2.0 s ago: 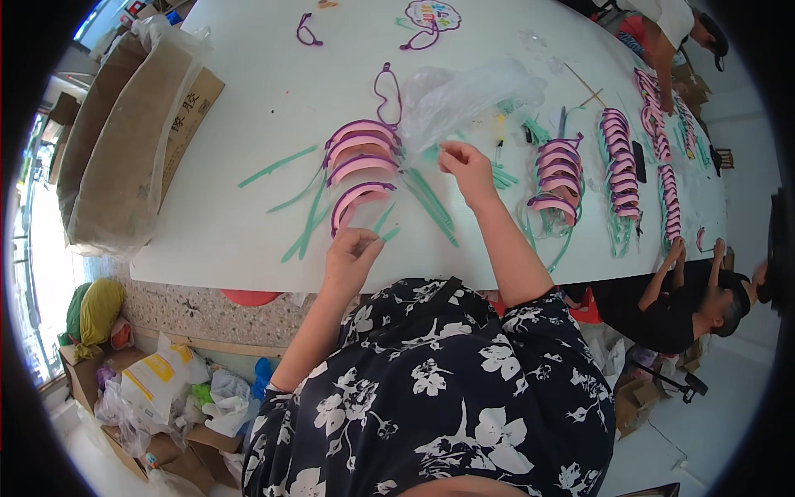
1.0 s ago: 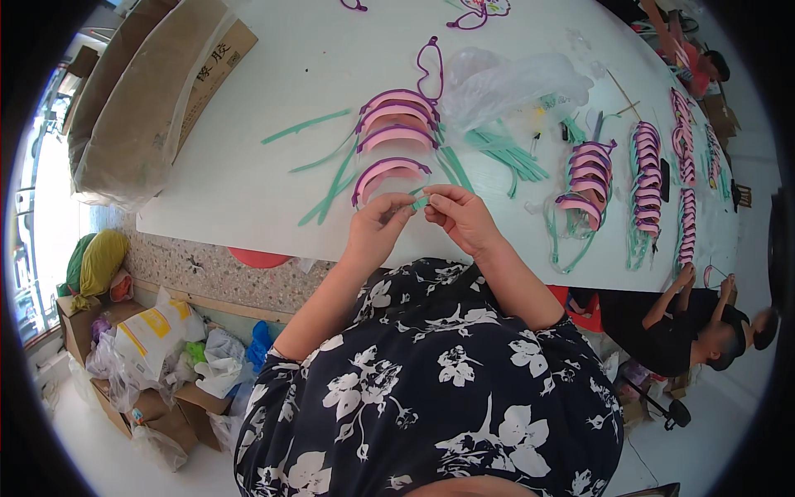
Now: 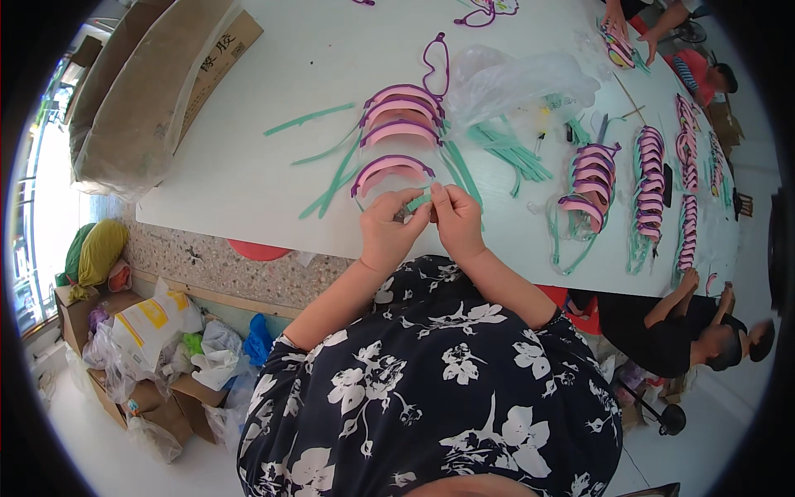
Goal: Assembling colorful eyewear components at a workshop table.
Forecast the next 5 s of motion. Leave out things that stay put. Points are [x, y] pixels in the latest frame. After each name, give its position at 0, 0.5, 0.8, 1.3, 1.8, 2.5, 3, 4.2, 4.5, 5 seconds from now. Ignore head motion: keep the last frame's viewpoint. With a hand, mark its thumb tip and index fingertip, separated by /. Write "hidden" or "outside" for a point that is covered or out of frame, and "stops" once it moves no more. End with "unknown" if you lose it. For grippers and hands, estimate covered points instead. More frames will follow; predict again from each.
pink and purple goggles with green straps: [391, 166] [392, 163] [391, 161] [389, 168] [384, 176] [400, 191] [404, 186] [400, 182] [408, 155] [412, 158]
pink and purple goggles with green straps: [400, 130] [400, 130] [400, 130] [400, 130] [400, 130] [400, 130] [400, 130] [402, 160] [412, 135] [414, 135]
left hand: [425, 206]/[417, 192] [413, 200]/[413, 186] [408, 196]/[405, 187] [416, 207]/[407, 197] [417, 215]/[408, 214] [402, 229]/[399, 222] [340, 179]/[336, 178] [358, 234]/[352, 232] [351, 234]/[348, 216] [382, 235]/[384, 221]
right hand: [434, 187]/[433, 209] [413, 206]/[409, 197] [407, 208]/[413, 201] [420, 200]/[422, 206] [419, 205]/[423, 203] [432, 188]/[432, 181] [443, 180]/[447, 175] [436, 191]/[441, 190] [440, 168]/[447, 168] [470, 195]/[476, 188]

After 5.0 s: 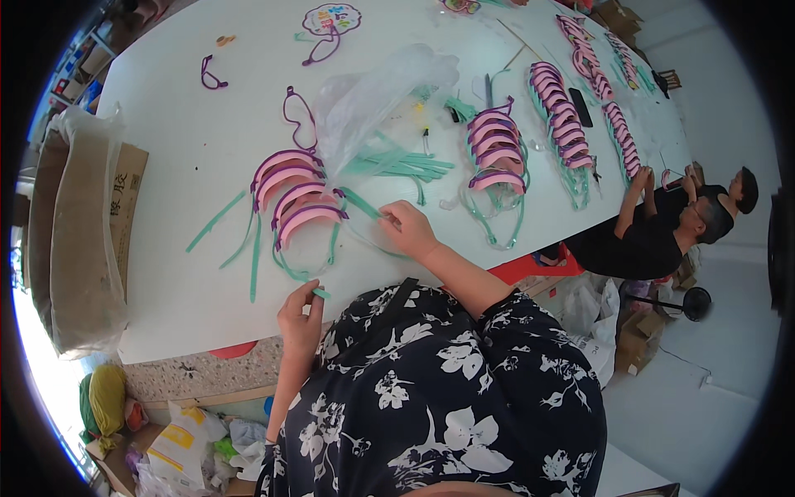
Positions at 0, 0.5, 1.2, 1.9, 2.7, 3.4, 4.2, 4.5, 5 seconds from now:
pink and purple goggles with green straps: [303, 198] [308, 195] [297, 206] [284, 216] [288, 202] [296, 197] [282, 204] hidden hidden
left hand: [318, 297]/[314, 285] [318, 286]/[318, 276] [309, 282]/[306, 272] [311, 277]/[307, 268] [325, 266]/[323, 257] [336, 272]/[333, 264] [327, 251]/[321, 240] [397, 260]/[396, 252] [396, 276]/[394, 268]
right hand: [382, 222]/[385, 212] [477, 184]/[479, 180] [512, 157]/[511, 149] [523, 153]/[527, 144] [526, 174]/[535, 166] [502, 285]/[505, 278] [494, 349]/[492, 348] [450, 398]/[447, 397] [375, 406]/[370, 405]

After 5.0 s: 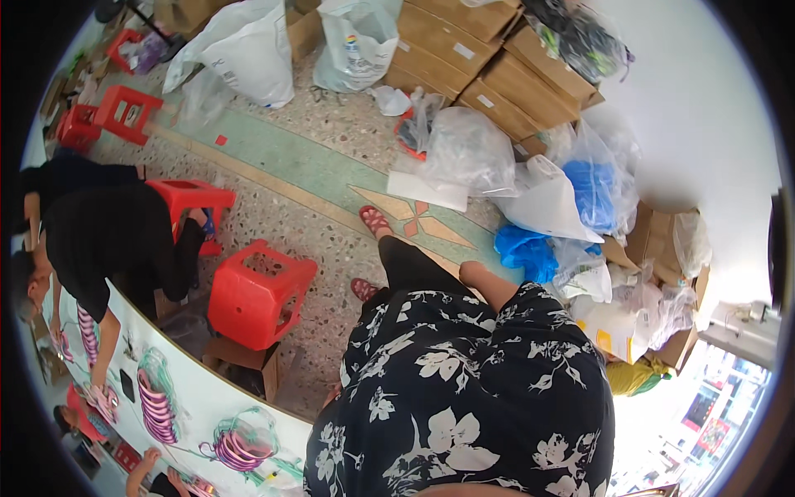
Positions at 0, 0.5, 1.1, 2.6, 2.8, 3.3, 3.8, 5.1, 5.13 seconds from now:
left hand: [340, 385]/[337, 386] [361, 358]/[356, 358] [380, 330]/[373, 331] [309, 252]/[308, 253] [303, 224]/[301, 227] [263, 188]/[263, 194] [204, 181]/[206, 187] [181, 93]/[181, 101] [182, 88]/[181, 96]
right hand: [460, 277]/[462, 277] [474, 250]/[473, 254] [506, 214]/[505, 212] [388, 119]/[392, 122] [368, 90]/[371, 91] [271, 48]/[266, 42] [267, 55]/[270, 52] [254, 1]/[255, 1] [254, 2]/[255, 1]

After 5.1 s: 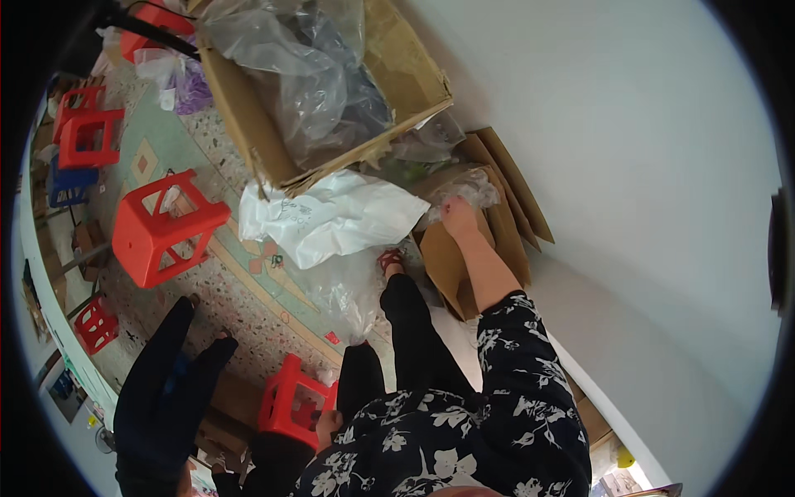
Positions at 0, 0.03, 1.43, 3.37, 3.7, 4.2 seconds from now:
small clear plastic bag of buckles: [431, 135] [431, 135] [435, 153] [315, 449] [320, 478] [415, 494]
left hand: [338, 415]/[335, 415] [339, 412]/[336, 412] [346, 411]/[344, 415] [399, 433]/[402, 427] [369, 475]/[372, 467] [425, 491]/[429, 482]
right hand: [447, 211]/[448, 206] [446, 205]/[447, 200] [456, 156]/[455, 156] [319, 458]/[327, 453] [324, 488]/[329, 485] outside

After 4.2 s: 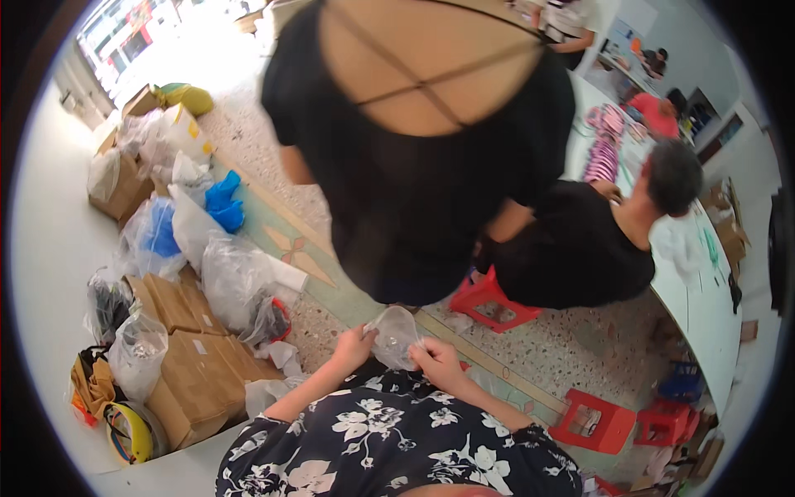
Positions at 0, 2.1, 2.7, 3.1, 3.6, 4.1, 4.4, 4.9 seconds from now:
small clear plastic bag of buckles: [395, 337] [316, 42] [360, 16] [364, 3] [337, 30] [353, 36] [378, 40] [395, 63]
left hand: [376, 331]/[370, 335] [308, 47]/[303, 50] [346, 22]/[340, 20] [351, 9]/[347, 7] [327, 23]/[323, 22] [336, 33]/[333, 33] [358, 40]/[357, 40] [351, 57]/[352, 58]
right hand: [412, 351]/[414, 360] [338, 44]/[336, 49] [384, 27]/[384, 28] [404, 29]/[401, 30] [334, 57]/[336, 59] [361, 53]/[367, 57] [385, 56]/[392, 58] [395, 68]/[398, 70]

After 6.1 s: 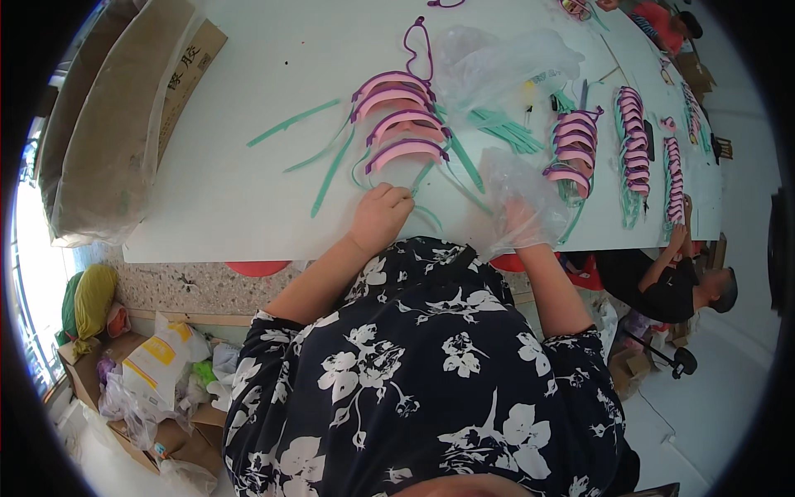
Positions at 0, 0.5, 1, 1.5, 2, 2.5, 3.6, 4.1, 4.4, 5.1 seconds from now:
pink and purple goggles with green straps: [405, 123] [414, 120] [419, 118] [421, 119] [408, 120] [409, 120] [406, 120] stops
small clear plastic bag of buckles: [522, 201] [518, 206] [522, 172] [529, 178] stops
left hand: [405, 214]/[410, 206] [403, 200]/[410, 185] [406, 201]/[407, 190] [403, 190]/[406, 183] [406, 191]/[408, 182] [407, 191]/[411, 184] [406, 199]/[399, 212] [399, 194]/[396, 205] [395, 193]/[394, 204] [320, 137]/[319, 129]
right hand: [506, 208]/[508, 186] [502, 204]/[505, 199] [511, 170]/[511, 169] [442, 219]/[433, 207] [448, 175]/[442, 177] [441, 174]/[432, 175] [424, 185]/[421, 181] [425, 181]/[422, 180] [421, 182]/[418, 180] [417, 210]/[420, 204]

